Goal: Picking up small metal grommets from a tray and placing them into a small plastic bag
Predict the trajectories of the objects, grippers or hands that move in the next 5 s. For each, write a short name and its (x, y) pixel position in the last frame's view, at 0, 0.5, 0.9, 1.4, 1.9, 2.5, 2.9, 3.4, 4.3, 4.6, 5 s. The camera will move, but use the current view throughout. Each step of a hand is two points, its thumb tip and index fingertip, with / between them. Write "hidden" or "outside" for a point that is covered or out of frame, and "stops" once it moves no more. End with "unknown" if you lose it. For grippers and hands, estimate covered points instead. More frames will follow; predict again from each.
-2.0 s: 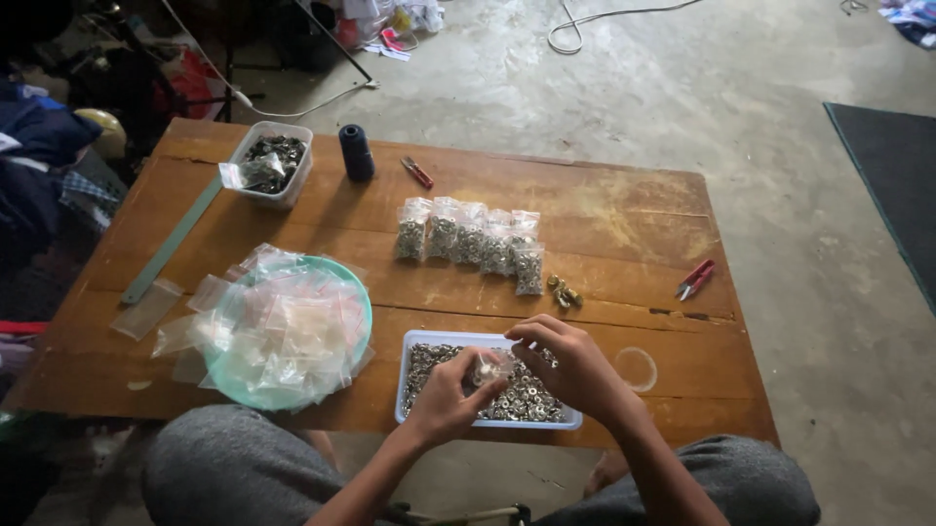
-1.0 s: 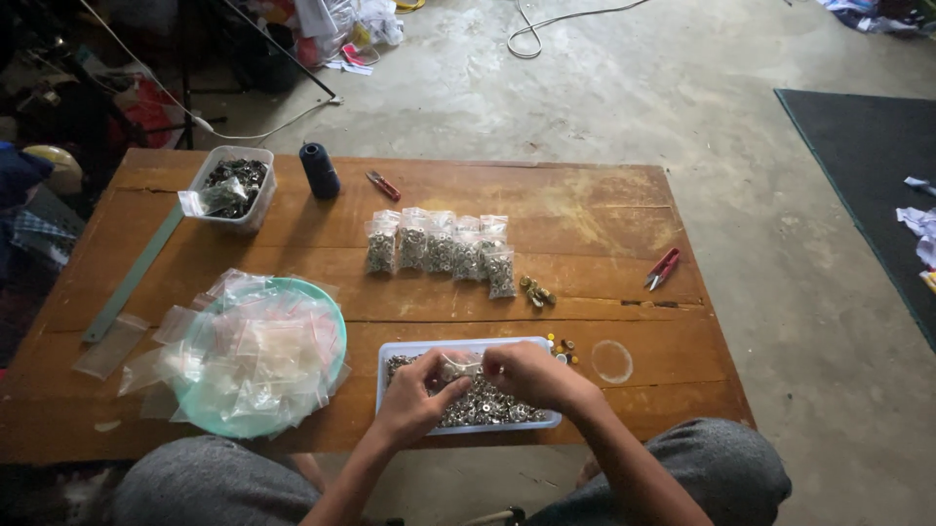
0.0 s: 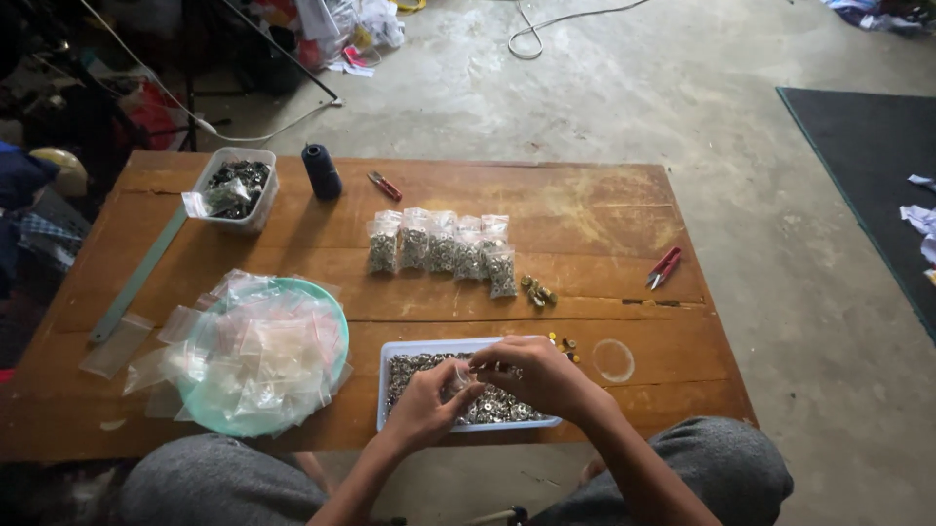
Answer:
left hand: (482, 387)/(472, 379) (487, 395)/(473, 392) (485, 400)/(479, 379) (482, 404)/(476, 389) (479, 392)/(474, 388) (479, 392)/(478, 379) (480, 391)/(476, 383) (487, 406)/(485, 368) (487, 402)/(488, 368) (486, 406)/(485, 381) (491, 407)/(492, 379)
right hand: (480, 378)/(476, 366) (475, 379)/(475, 370) (469, 390)/(462, 379) (472, 389)/(463, 380) (471, 389)/(459, 378) (470, 388)/(474, 380) (470, 386)/(472, 383) (480, 372)/(482, 374) (474, 387)/(473, 374) (475, 391)/(468, 379) (479, 379)/(465, 373)

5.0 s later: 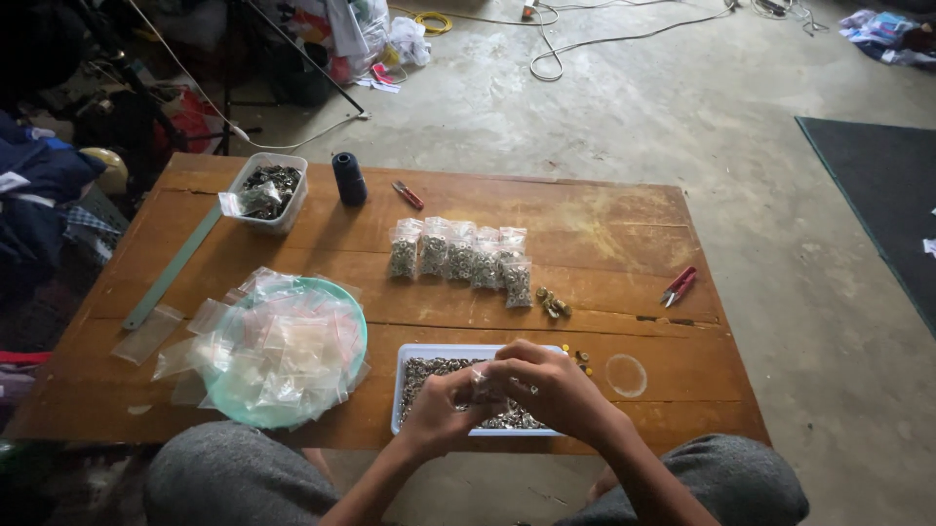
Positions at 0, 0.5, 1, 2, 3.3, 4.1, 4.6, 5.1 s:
small clear zip bag of grommets: (481, 387) (483, 393) (482, 391) (477, 388) (463, 376) (482, 387) stops
left hand: (506, 409)/(508, 382) (503, 412)/(505, 380) (503, 413)/(503, 382) (500, 403)/(505, 383) (490, 389)/(475, 371) (498, 398)/(487, 385) (503, 400)/(498, 386) (505, 402)/(499, 386)
right hand: (496, 380)/(483, 373) (498, 393)/(485, 385) (502, 393)/(483, 384) (500, 391)/(480, 380) (508, 397)/(509, 394) (494, 381)/(492, 376) stops

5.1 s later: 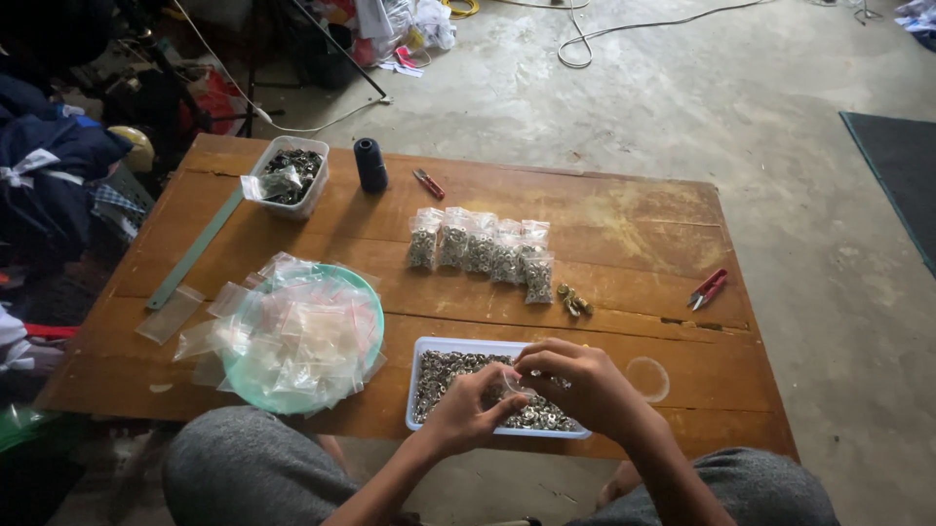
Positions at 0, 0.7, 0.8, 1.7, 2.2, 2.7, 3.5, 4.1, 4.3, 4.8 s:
small clear zip bag of grommets: (505, 384) (496, 385) (496, 384) (498, 393) (502, 379) (504, 387) (536, 267) (509, 274) stops
left hand: (525, 402)/(519, 384) (519, 400)/(510, 386) (518, 397)/(509, 389) (521, 406)/(509, 400) (523, 392)/(516, 386) (534, 419)/(517, 382) (485, 352)/(488, 346) (436, 317)/(437, 313) (394, 323)/(391, 314) (379, 352)/(353, 326)
right hand: (519, 383)/(519, 376) (514, 395)/(508, 385) (514, 392)/(505, 380) (517, 392)/(502, 380) (518, 388)/(505, 375) (519, 384)/(511, 378) (547, 260)/(545, 255) (514, 268)/(502, 235) (523, 322)/(500, 278) (521, 395)/(500, 355)

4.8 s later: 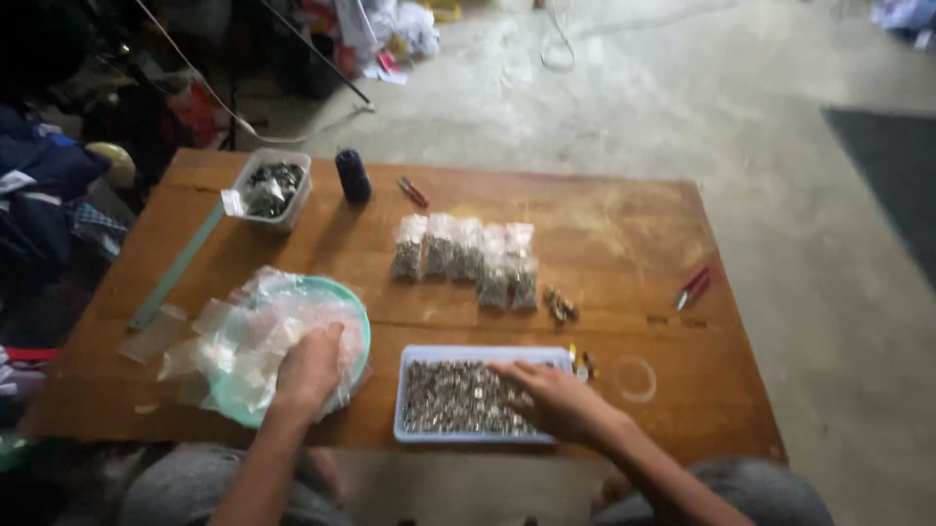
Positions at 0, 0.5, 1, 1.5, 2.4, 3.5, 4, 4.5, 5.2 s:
small clear zip bag: hidden (359, 331) (472, 386) (482, 372) (481, 371) (480, 394) (492, 407) stops
left hand: (366, 366)/(340, 341) (363, 333)/(367, 320) (454, 373)/(462, 369) (454, 355)/(468, 347) (454, 350)/(447, 333) (501, 410)/(484, 372) (505, 418)/(496, 391) (507, 431)/(500, 397) (509, 433)/(498, 399)
right hand: (508, 406)/(486, 367) (494, 401)/(483, 376) (492, 392)/(488, 372) (503, 376)/(509, 369) (511, 377)/(502, 379) (496, 385)/(499, 392) (500, 403)/(511, 409) (500, 415)/(499, 419) (498, 413)/(524, 416)

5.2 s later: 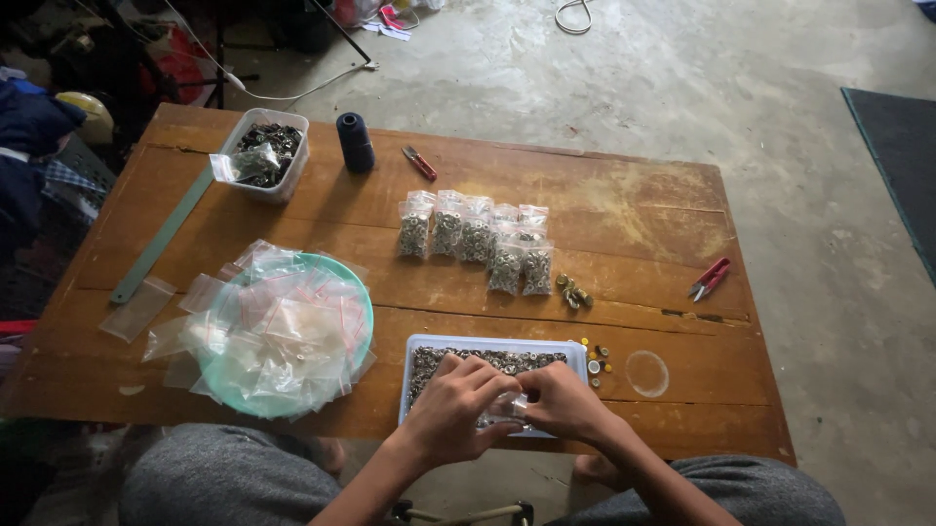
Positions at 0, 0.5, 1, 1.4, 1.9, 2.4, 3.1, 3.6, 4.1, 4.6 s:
small clear zip bag: (506, 408) (501, 398) (494, 376) (495, 376) (493, 373) (501, 391) (499, 377) stops
left hand: (525, 431)/(514, 395) (517, 417)/(508, 384) (509, 390)/(501, 356) (515, 397)/(497, 354) (504, 386)/(497, 357) (520, 403)/(510, 376) (514, 392)/(508, 361) (515, 395)/(506, 359) (508, 395)/(501, 365) (512, 391)/(506, 358)
right hand: (508, 404)/(536, 409) (517, 396)/(543, 403) (508, 406)/(498, 370) (512, 393)/(497, 373) (527, 373)/(529, 375) (521, 388)/(519, 378) (523, 378)/(527, 375) (526, 376)/(535, 371) (525, 377)/(525, 376) (518, 381)/(519, 365)

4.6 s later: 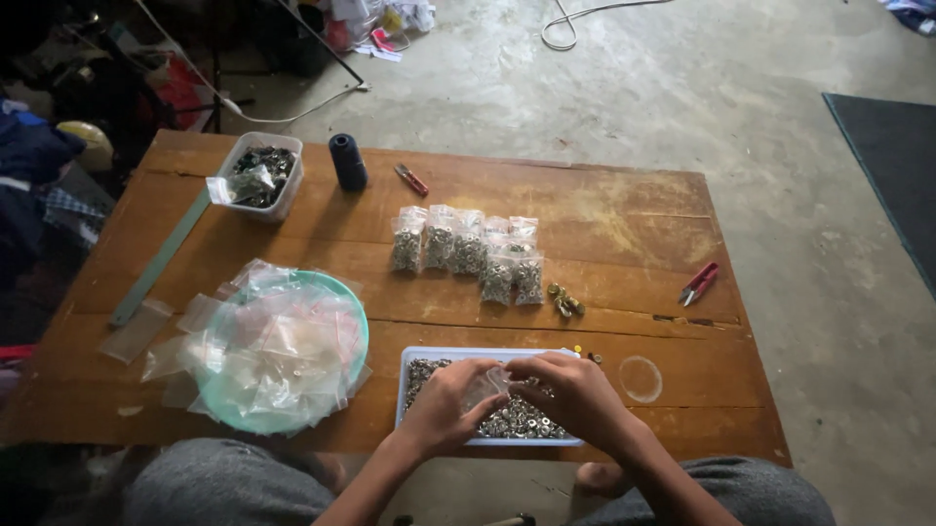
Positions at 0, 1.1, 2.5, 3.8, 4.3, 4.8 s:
small clear zip bag: (487, 386) (455, 356) (491, 383) (489, 387) (488, 390) (481, 386)
left hand: (506, 400)/(499, 368) (477, 362)/(462, 327) (516, 398)/(502, 364) (509, 403)/(498, 365) (506, 403)/(494, 367) (502, 393)/(491, 373)
right hand: (511, 390)/(511, 373) (488, 406)/(502, 406) (516, 375)/(511, 364) (522, 400)/(522, 398) (509, 382)/(512, 370) (507, 414)/(491, 394)

